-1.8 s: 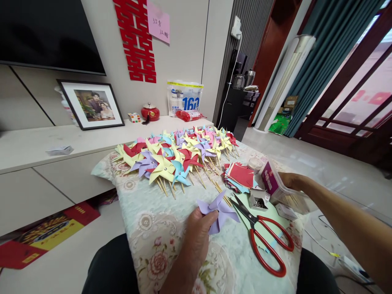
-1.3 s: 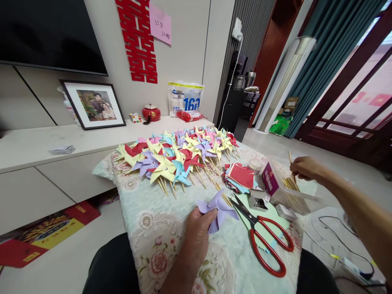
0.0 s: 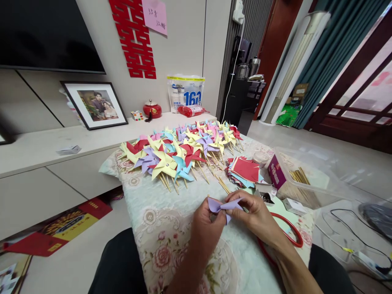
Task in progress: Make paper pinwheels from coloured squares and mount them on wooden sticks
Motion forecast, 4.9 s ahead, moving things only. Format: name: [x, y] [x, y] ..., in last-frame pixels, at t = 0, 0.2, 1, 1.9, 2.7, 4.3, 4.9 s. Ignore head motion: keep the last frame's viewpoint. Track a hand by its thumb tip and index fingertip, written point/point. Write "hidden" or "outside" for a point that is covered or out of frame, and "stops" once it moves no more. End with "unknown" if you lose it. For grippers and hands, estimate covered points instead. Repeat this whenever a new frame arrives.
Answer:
purple paper pinwheel: [224, 207] [226, 209] [222, 249] [244, 281] outside outside outside
wooden stick: [226, 191] [227, 192] [219, 211] [213, 236] [232, 262] [232, 269] [236, 278]
left hand: [226, 211]/[223, 209] [228, 212]/[225, 210] [195, 197]/[203, 204] [217, 234]/[215, 231] [229, 266]/[234, 267] [231, 275]/[234, 283] unknown
right hand: [225, 207]/[226, 208] [229, 207]/[229, 210] [223, 251]/[222, 245] [247, 276]/[241, 278] [247, 270]/[245, 283] [249, 284]/outside [258, 293]/outside

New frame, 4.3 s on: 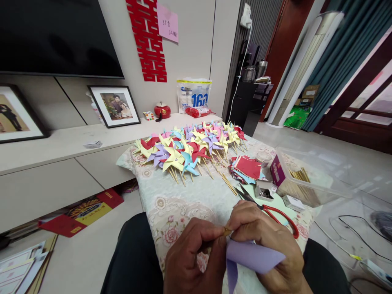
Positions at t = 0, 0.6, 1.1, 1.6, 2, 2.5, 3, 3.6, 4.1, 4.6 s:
purple paper pinwheel: [248, 257] [250, 259] [249, 255] [226, 238] [216, 225] [208, 220] [208, 220] [210, 223] [206, 218] [201, 216]
wooden stick: [227, 233] [230, 234] [231, 234] hidden hidden hidden hidden hidden hidden [201, 241]
right hand: [240, 244]/[236, 251] [245, 244]/[239, 249] [248, 240]/[240, 242] [234, 231]/[232, 223] [219, 223]/[217, 216] [223, 221]/[217, 210] [226, 216]/[218, 204] [215, 218]/[222, 225] [223, 219]/[212, 205] [223, 210]/[220, 191]

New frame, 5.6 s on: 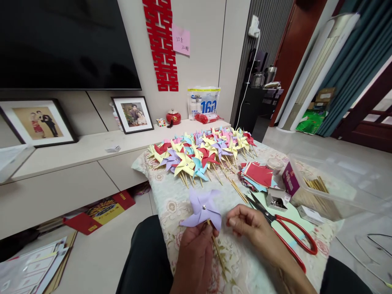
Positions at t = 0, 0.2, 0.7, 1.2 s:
purple paper pinwheel: [203, 208] [199, 206] [202, 207] [218, 167]
wooden stick: [217, 249] [215, 236] [214, 227] [223, 185]
left hand: [217, 221]/[215, 225] [216, 228]/[216, 229] [217, 224]/[221, 227] [214, 237]/[221, 227]
right hand: [227, 219]/[227, 222] [217, 241]/[221, 245] [217, 240]/[222, 243] [223, 195]/[227, 200]

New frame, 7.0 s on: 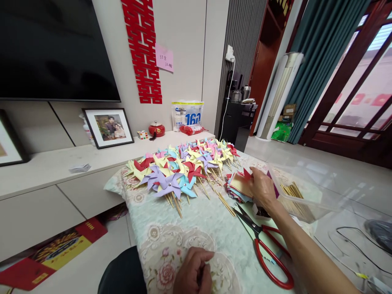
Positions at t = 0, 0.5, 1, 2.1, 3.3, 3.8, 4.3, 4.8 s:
red paper square: [246, 177] [230, 200] [217, 213] [211, 216] [214, 209] [207, 210] [209, 211] [211, 220]
right hand: [254, 178]/[250, 168] [242, 194]/[240, 183] [227, 208]/[226, 197] [228, 216]/[220, 220] [221, 217]/[220, 214] [224, 210]/[222, 209] [231, 205]/[230, 202] [226, 225]/[220, 214]

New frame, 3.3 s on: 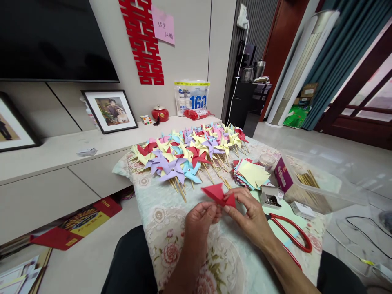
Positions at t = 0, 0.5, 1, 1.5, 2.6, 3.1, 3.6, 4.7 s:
red paper square: [219, 196] [211, 197] [213, 197] [216, 206] [213, 220] [214, 221] [213, 220] [213, 223]
left hand: [219, 205]/[218, 206] [210, 210]/[210, 208] [209, 210]/[217, 204] [210, 216]/[217, 218] [202, 222]/[205, 217] [203, 225]/[208, 224] [219, 251]/[220, 233] [209, 267]/[209, 246]
right hand: [226, 204]/[225, 201] [230, 198]/[228, 196] [237, 193]/[237, 189] [231, 213]/[225, 201] [223, 220]/[217, 211] [225, 224]/[218, 212] [222, 222]/[219, 211] [227, 228]/[219, 206]

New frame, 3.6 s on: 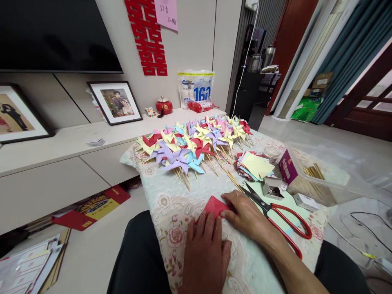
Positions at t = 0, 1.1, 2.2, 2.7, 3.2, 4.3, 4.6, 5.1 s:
left hand: [221, 236]/[222, 219] [210, 249]/[211, 230] [219, 212]/[218, 211] [218, 210]/[214, 214] [219, 210]/[219, 214] [216, 217]/[211, 208] [206, 232]/[214, 215] [218, 238]/[220, 222]
right hand: [224, 210]/[221, 200] [228, 215]/[221, 195] [226, 211]/[221, 198] [228, 203]/[222, 198] [224, 210]/[222, 213] [221, 212]/[217, 200] stops

